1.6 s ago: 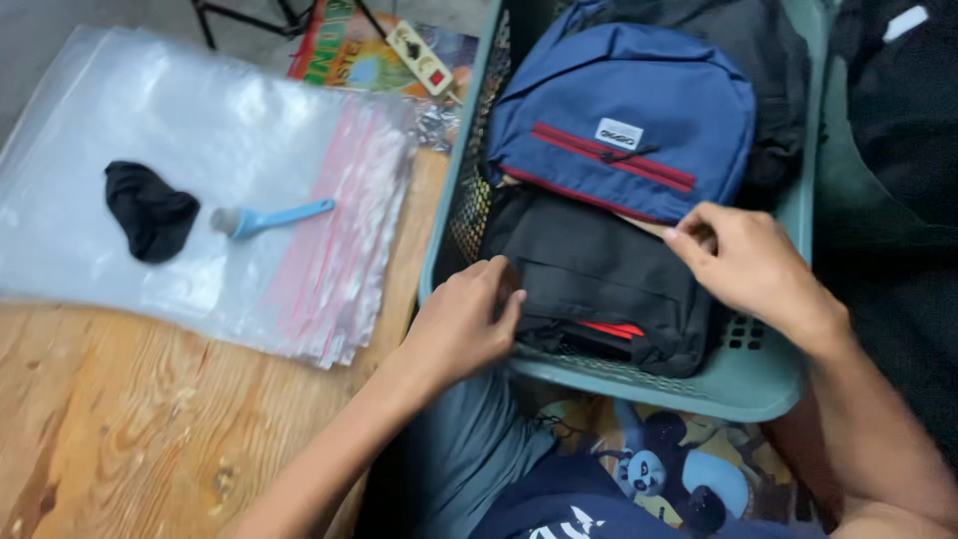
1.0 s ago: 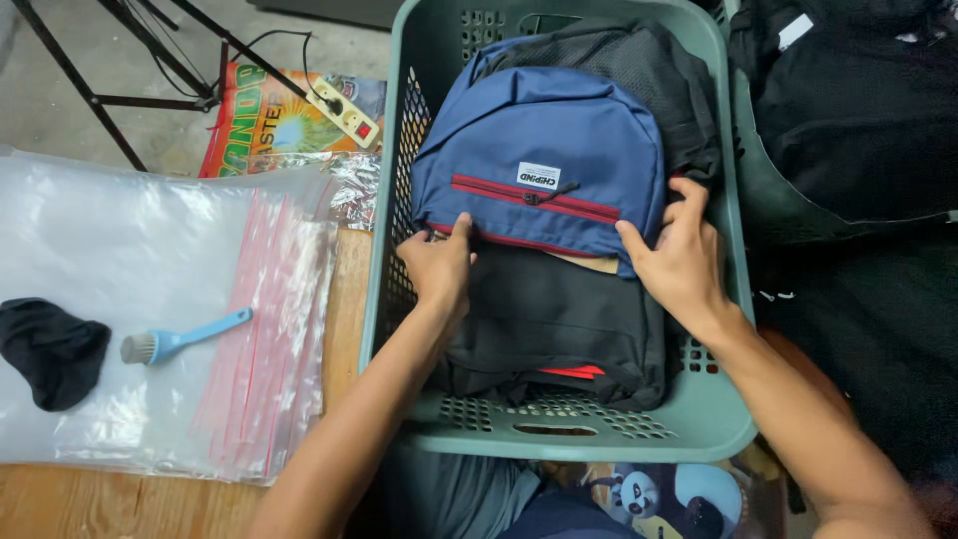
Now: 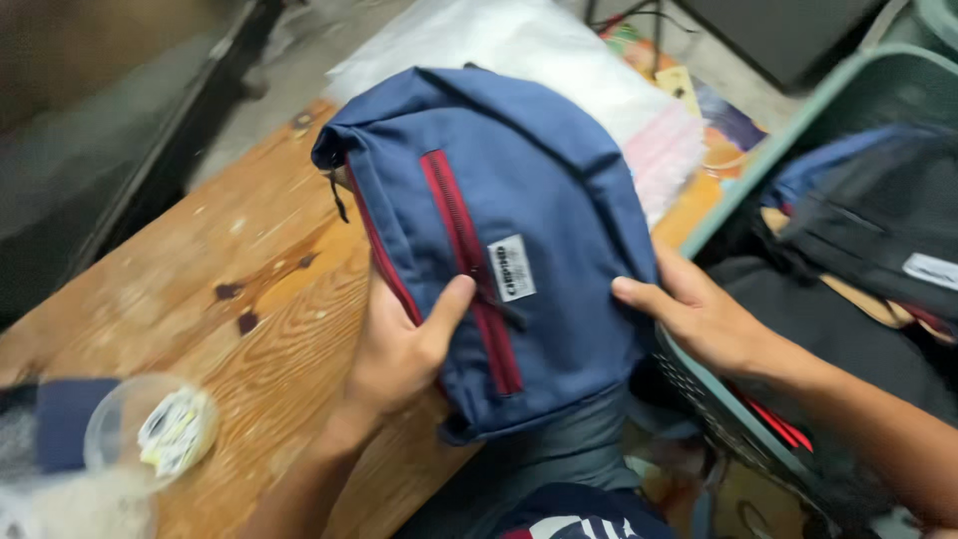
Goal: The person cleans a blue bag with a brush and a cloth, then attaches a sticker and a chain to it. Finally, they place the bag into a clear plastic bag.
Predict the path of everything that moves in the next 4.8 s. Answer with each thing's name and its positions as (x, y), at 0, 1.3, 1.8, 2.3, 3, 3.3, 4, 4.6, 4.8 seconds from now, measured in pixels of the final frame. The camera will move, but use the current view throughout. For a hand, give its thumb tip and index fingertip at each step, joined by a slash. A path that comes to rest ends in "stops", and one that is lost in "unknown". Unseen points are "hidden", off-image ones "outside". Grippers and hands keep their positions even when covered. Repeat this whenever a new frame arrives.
blue bag with red zippers: (491, 252) (361, 329) (364, 326) (348, 324) (362, 312) (366, 313) stops
light blue brush: hidden (554, 143) (306, 321) (360, 376) (383, 302) (381, 302) (355, 405) (367, 351) (414, 460)
left hand: (465, 276)/(427, 220) (292, 351)/(246, 324) (304, 361)/(282, 330) (320, 368)/(283, 329) (318, 356)/(319, 358) (327, 359)/(325, 370) (307, 367)/(316, 379) (309, 366)/(301, 395) (306, 365)/(295, 399)
right hand: (620, 282)/(604, 225) (577, 151)/(596, 139) (320, 313)/(312, 305) (382, 361)/(375, 364) (408, 300)/(399, 294) (406, 300)/(398, 296) (366, 381)/(366, 392) (391, 352)/(379, 341) (428, 444)/(436, 448)

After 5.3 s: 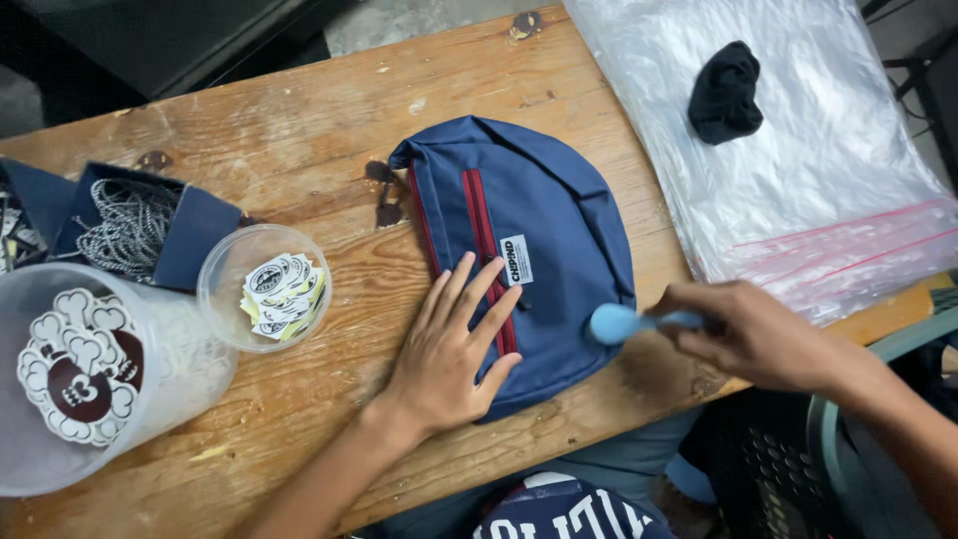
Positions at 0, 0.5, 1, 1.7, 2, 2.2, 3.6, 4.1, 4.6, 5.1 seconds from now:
light blue brush: (641, 322) (629, 210) (544, 143) (647, 357) (603, 308) (626, 181) (474, 138) (577, 341) (547, 168) (628, 251)
left hand: (521, 355)/(521, 288) (517, 359)/(533, 291) (517, 359)/(529, 291) (518, 358)/(532, 287) (515, 358)/(530, 286) (513, 358)/(529, 289) (463, 322)/(453, 260) (478, 317)/(485, 260) (500, 347)/(513, 282) (495, 344)/(513, 279)
right hand: (671, 341)/(671, 343) (649, 227)/(651, 216) (567, 156)/(566, 149) (660, 363)/(662, 357) (625, 312)/(608, 296) (636, 198)/(629, 179) (484, 153)/(476, 135) (594, 355)/(586, 343) (560, 182)/(552, 163) (646, 262)/(643, 249)

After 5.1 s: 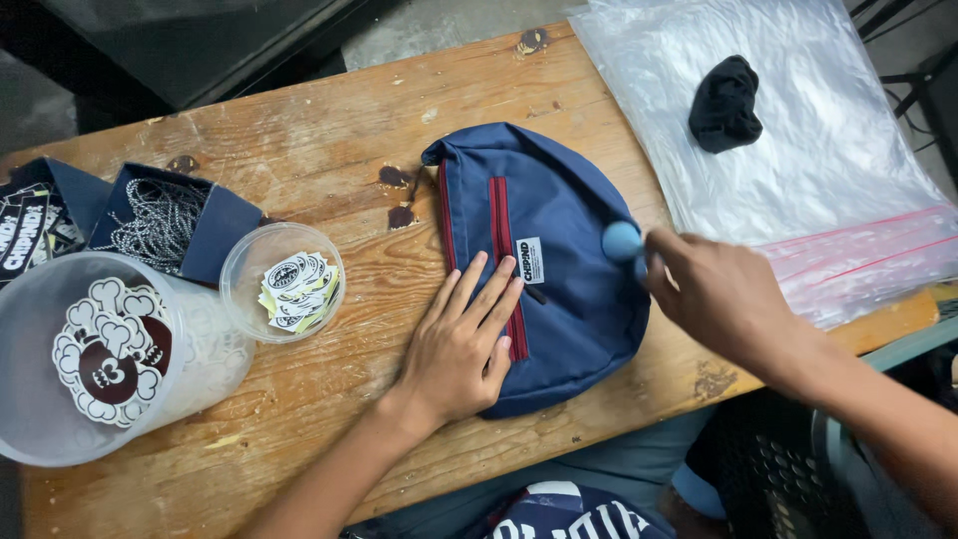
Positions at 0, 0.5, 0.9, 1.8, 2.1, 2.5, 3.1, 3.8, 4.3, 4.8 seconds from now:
blue bag with red zippers: (539, 269) (540, 273) (543, 254) (529, 276) (529, 279) (532, 287) (533, 283) (539, 291) stops
light blue brush: (635, 255) (633, 304) (671, 268) (592, 187) (483, 178) (574, 353) (556, 417) (527, 191) (658, 315) (581, 375)
left hand: (505, 343)/(523, 279) (482, 336)/(512, 294) (452, 352)/(494, 272) (450, 223)/(421, 225) (439, 227)/(430, 231) (443, 233)/(435, 232) (480, 252)/(491, 223) (524, 299)/(526, 245) stops
right hand: (653, 266)/(650, 253) (661, 331)/(662, 302) (629, 259)/(668, 251) (590, 214)/(622, 200) (504, 196)/(494, 172) (598, 345)/(572, 342) (586, 430)/(557, 412) (546, 199)/(534, 187) (671, 338)/(673, 333) (611, 398)/(589, 368)

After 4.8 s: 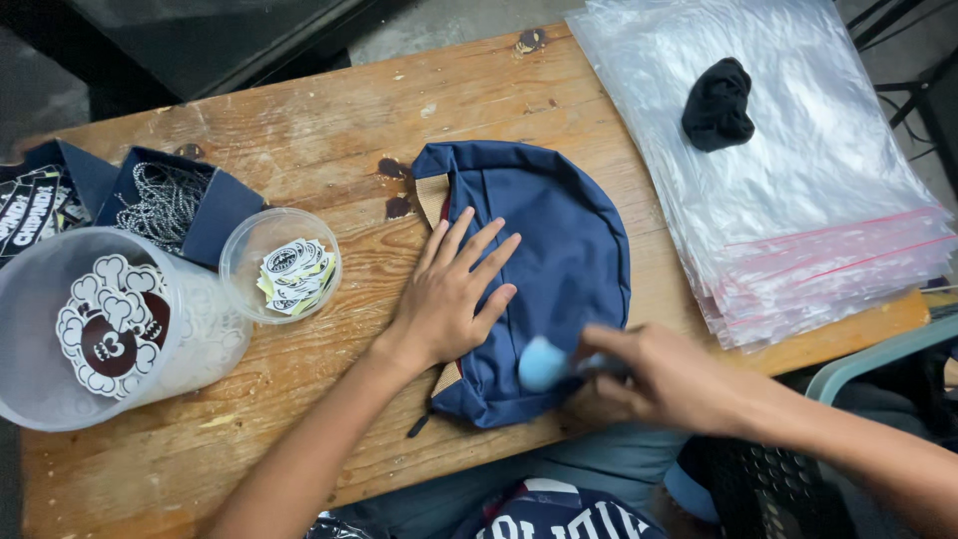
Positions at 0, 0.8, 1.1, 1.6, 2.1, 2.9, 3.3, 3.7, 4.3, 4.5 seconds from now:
blue bag with red zippers: (524, 281) (525, 280) (529, 293) (536, 294) (534, 298) (531, 288) (532, 287) (533, 285) (527, 233) (539, 252)
light blue brush: (569, 364) (515, 144) (505, 248) (514, 150) (558, 232) (603, 314) (539, 313) (432, 258) (585, 107) (566, 152)
left hand: (515, 287)/(519, 236) (490, 275)/(465, 220) (463, 268)/(455, 222) (465, 275)/(471, 223) (465, 281)/(489, 227) (525, 304)/(486, 234) (444, 247)/(471, 211) (367, 292)/(398, 246) (342, 287)/(355, 255) (424, 274)/(452, 253)
right hand: (597, 386)/(577, 356) (529, 155)/(522, 140) (525, 261)/(510, 246) (526, 163)/(527, 146) (580, 248)/(571, 225) (621, 348)/(618, 328) (545, 354)/(556, 306) (455, 291)/(466, 266) (563, 204)/(600, 178) (591, 214)/(581, 199)

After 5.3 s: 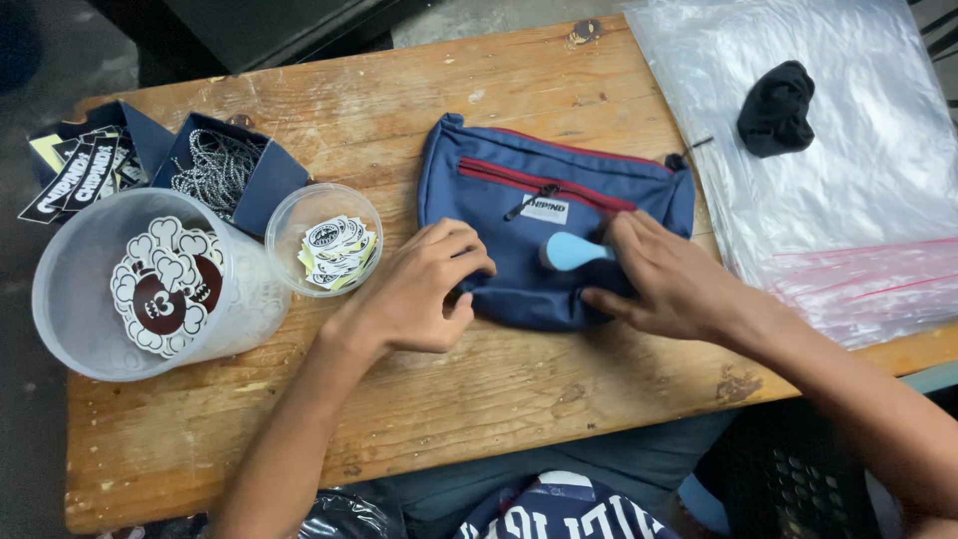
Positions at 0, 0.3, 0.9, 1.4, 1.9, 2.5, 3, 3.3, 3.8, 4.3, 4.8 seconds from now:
blue bag with red zippers: (551, 222) (549, 214) (531, 204) (541, 217) (539, 202) (533, 268) stops
light blue brush: (587, 252) (534, 280) (671, 246) (624, 272) (654, 174) (688, 264) (831, 214) (872, 221) stops
left hand: (471, 300)/(484, 279) (470, 275)/(483, 271) (496, 306)/(488, 286) (486, 303)/(495, 309) (461, 269)/(468, 241) (561, 326)/(564, 255) (678, 297)/(695, 249) (580, 274)/(588, 244) (140, 235)/(158, 215) (5, 223)/(39, 211) (10, 214)/(37, 210)
right hand: (583, 298)/(614, 254) (562, 299)/(564, 282) (690, 270)/(691, 261) (632, 279)/(626, 273) (653, 200)/(676, 180) (695, 286)/(689, 281) (839, 234)/(839, 215) (699, 229)/(701, 214) (298, 199)/(298, 198) (211, 175)/(241, 178) (205, 160)/(226, 156)

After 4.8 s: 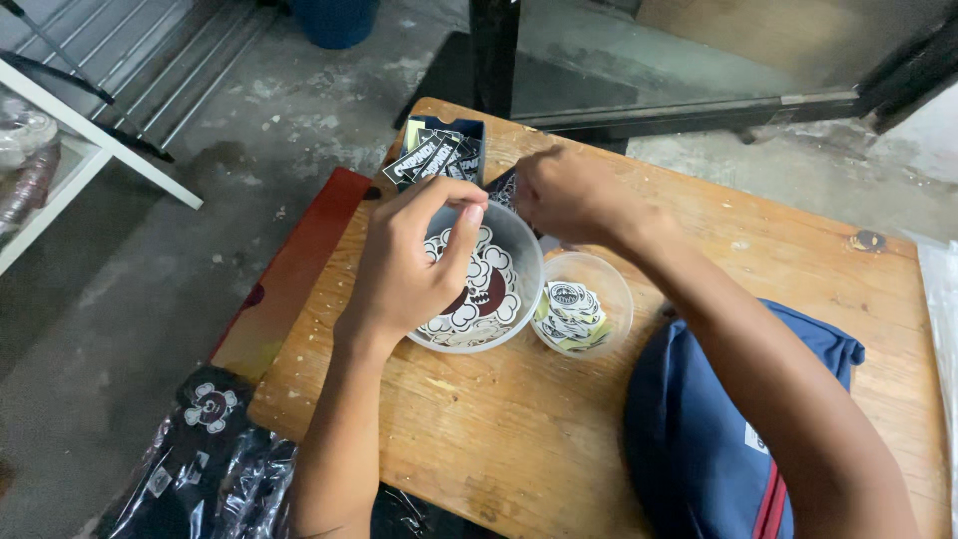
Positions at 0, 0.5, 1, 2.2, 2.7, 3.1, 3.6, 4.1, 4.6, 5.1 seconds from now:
skull and crossbones sticker tag: (461, 289) (461, 289) (458, 286) (837, 501) (848, 513) (848, 505) (831, 504) (793, 517) (813, 537) (809, 536)
thin black-and-white chain loop: hidden (529, 284) hidden (873, 514) (890, 529) (879, 520) (863, 521) outside outside outside
left hand: (478, 202)/(486, 205) (411, 171)/(437, 170) (441, 195)/(458, 188) (873, 483)/(862, 489) (871, 489)/(853, 491) (867, 484)/(848, 481) (853, 487)/(835, 484) (814, 508)/(798, 500) outside/(890, 528) (814, 538)/(816, 536)
right hand: (516, 192)/(527, 195) (479, 223)/(474, 214) (471, 266)/(481, 220) (869, 522)/(867, 512) (880, 533)/(883, 536) (881, 521)/(870, 498) (895, 513)/(881, 504) outside outside outside

